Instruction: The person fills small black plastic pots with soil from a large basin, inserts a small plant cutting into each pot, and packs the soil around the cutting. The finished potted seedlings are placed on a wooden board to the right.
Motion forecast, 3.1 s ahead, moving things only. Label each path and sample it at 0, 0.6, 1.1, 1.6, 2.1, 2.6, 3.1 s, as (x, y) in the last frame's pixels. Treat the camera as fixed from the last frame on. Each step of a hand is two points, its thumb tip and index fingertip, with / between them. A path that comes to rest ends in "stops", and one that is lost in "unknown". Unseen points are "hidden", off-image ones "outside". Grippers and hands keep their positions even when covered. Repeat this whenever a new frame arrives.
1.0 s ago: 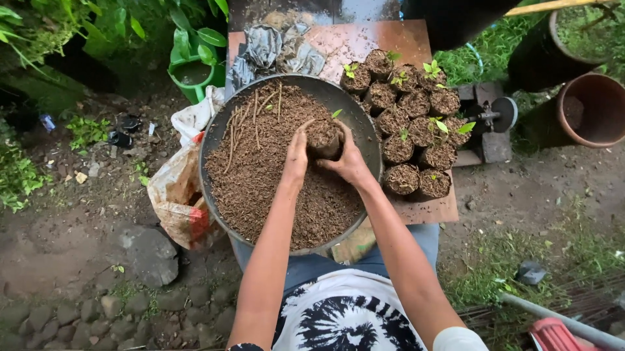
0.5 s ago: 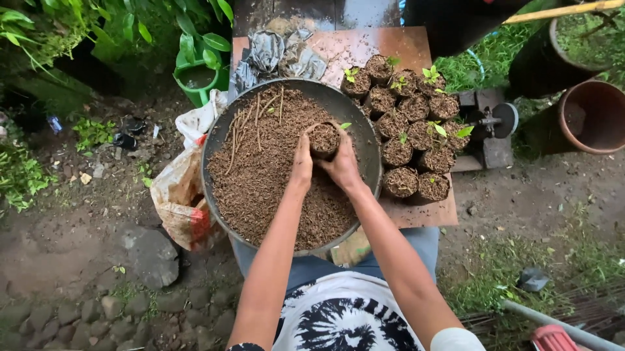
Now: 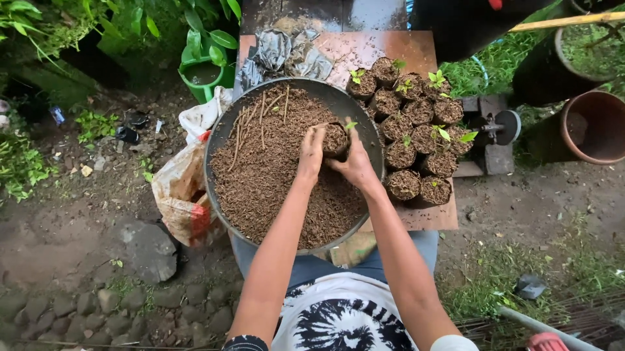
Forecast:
left hand: (326, 129)/(318, 127) (339, 129)/(344, 124) (313, 100)/(338, 109) (282, 162)/(288, 155) (292, 174)/(297, 166) (308, 123)/(321, 122) (331, 136)/(328, 117)
right hand: (323, 161)/(346, 114) (329, 159)/(344, 120) (327, 156)/(350, 118) (329, 218)/(328, 210) (330, 219)/(328, 212) (327, 118)/(331, 119) (329, 120)/(331, 111)

